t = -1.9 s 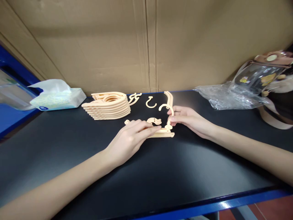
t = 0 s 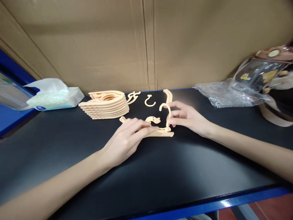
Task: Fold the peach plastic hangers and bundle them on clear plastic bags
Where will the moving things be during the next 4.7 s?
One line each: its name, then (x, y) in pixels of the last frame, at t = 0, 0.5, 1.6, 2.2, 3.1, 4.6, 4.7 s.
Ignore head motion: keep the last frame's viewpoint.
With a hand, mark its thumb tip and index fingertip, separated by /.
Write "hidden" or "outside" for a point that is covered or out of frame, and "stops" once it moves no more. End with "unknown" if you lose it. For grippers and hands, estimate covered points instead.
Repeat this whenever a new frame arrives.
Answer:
curved peach hanger arm: (152, 130) (152, 129) (151, 129) (152, 128) (151, 126) (147, 125) (147, 125)
left hand: (146, 133)/(158, 130) (145, 133)/(157, 131) (144, 133)/(157, 129) (147, 134)/(157, 128) (148, 132)/(157, 127) (148, 129)/(141, 134) (148, 130)/(141, 134)

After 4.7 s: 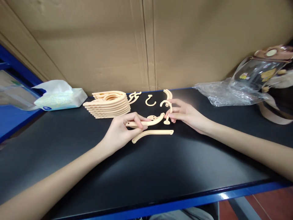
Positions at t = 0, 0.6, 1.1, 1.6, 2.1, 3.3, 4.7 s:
curved peach hanger arm: (147, 123) (147, 124) (147, 124) (149, 126) (147, 124) (146, 125) (150, 129)
left hand: (148, 127)/(142, 132) (148, 128)/(142, 129) (148, 127)/(143, 129) (147, 128)/(149, 124) (147, 127)/(150, 124) (148, 129)/(153, 124) (151, 131)/(156, 126)
right hand: (168, 114)/(164, 103) (168, 114)/(163, 104) (168, 113)/(165, 104) (169, 113)/(166, 102) (168, 116)/(164, 105) (165, 116)/(163, 106) (165, 119)/(163, 109)

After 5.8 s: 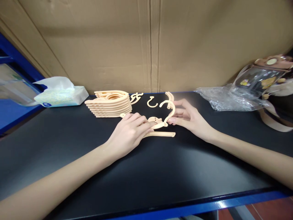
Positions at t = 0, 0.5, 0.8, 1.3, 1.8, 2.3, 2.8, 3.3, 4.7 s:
peach plastic hanger hook: (173, 107) (167, 100) (156, 98) (146, 104) (148, 112) (150, 110) (153, 112) (155, 111) (154, 114)
curved peach hanger arm: (150, 126) (141, 121) (138, 124) (127, 144) (130, 144) (130, 144) (130, 148) (132, 148) (134, 148)
curved peach hanger arm: (155, 134) (155, 134) (153, 133) (168, 136) (163, 128) (163, 132) (163, 131) (163, 133) (163, 138)
left hand: (152, 128)/(156, 124) (145, 122)/(147, 120) (148, 124)/(149, 118) (150, 134)/(155, 123) (150, 126)/(153, 132) (152, 125)/(156, 130) (153, 129)/(157, 134) (153, 130)/(159, 131) (155, 137)/(155, 138)
right hand: (169, 120)/(172, 107) (168, 123)/(166, 111) (165, 136)/(158, 133) (166, 142)/(164, 128) (169, 127)/(169, 131) (165, 135)/(163, 131) (166, 133)/(161, 129) (166, 135)/(161, 130) (166, 141)/(158, 134)

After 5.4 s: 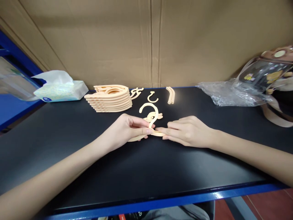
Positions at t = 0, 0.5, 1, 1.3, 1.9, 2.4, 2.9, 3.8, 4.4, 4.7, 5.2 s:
peach plastic hanger hook: (154, 108) (160, 107) (160, 108) (160, 108) (149, 109) (152, 109) (158, 108) (163, 110) (165, 113) stops
curved peach hanger arm: (136, 138) (137, 130) (135, 129) (135, 129) (139, 132) (140, 132) (141, 133) (157, 135) (163, 133) (163, 133) (164, 130)
curved peach hanger arm: (163, 134) (163, 133) (162, 133) (162, 133) (169, 126) (168, 120) (165, 112) (167, 108) (169, 110) stops
left hand: (155, 132)/(155, 131) (154, 126)/(157, 131) (155, 127)/(156, 133) (154, 127)/(152, 138) (153, 133)/(148, 132) (150, 132)/(148, 131) (151, 133)/(151, 131) (155, 139)/(158, 135) (154, 134)/(161, 131) stops
right hand: (165, 138)/(158, 130) (164, 136)/(157, 130) (163, 135)/(158, 132) (163, 135)/(157, 132) (165, 129)/(164, 128) (165, 125)/(165, 116) (166, 124)/(160, 117) (167, 118)/(171, 122) (176, 115)/(166, 108) (176, 113)/(166, 108) (175, 112)/(167, 110)

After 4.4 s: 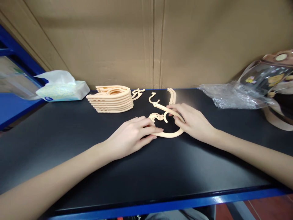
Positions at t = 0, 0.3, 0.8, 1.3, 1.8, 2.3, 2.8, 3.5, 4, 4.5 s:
peach plastic hanger hook: (166, 114) (166, 114) (167, 115) (167, 115) (167, 115) (167, 111) (172, 110) (171, 110) (170, 108) (168, 109)
curved peach hanger arm: (164, 135) (164, 134) (165, 132) (166, 132) (168, 132) (163, 131) (166, 123) (166, 126) (164, 127) (163, 131)
curved peach hanger arm: (170, 111) (171, 111) (170, 112) (170, 112) (170, 112) (173, 106) (178, 105) (177, 105) (175, 103) (173, 104)
small peach hanger clip: hidden hidden hidden hidden (147, 122) (144, 122) (144, 123) (148, 124) (150, 126) (151, 131)
left hand: (155, 136)/(162, 132) (155, 136)/(162, 132) (155, 135)/(161, 131) (155, 134)/(160, 129) (149, 127)/(153, 120) (144, 124)/(147, 121) (139, 117)/(145, 111) (149, 127)/(146, 129) (150, 129)/(149, 132) (154, 135)/(146, 137)
right hand: (177, 116)/(167, 110) (177, 115)/(167, 110) (176, 114)/(168, 112) (175, 114)/(168, 113) (165, 133)/(164, 125) (166, 132)/(169, 133) (168, 125)/(170, 124) (166, 128)/(165, 123) (166, 129)/(165, 125) (164, 133)/(164, 127)

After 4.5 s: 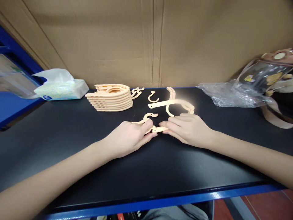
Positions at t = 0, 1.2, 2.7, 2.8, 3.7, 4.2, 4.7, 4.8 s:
peach plastic hanger hook: (168, 108) (169, 108) (168, 110) (168, 110) (166, 115) stops
curved peach hanger arm: (173, 102) (174, 102) (174, 104) (174, 104) (171, 110) stops
right hand: (164, 131)/(164, 126) (164, 131)/(165, 126) (165, 132)/(164, 128) (165, 132)/(164, 128) (165, 135)/(163, 132) (165, 134)/(163, 130) (164, 135)/(163, 132) (165, 135)/(164, 132)

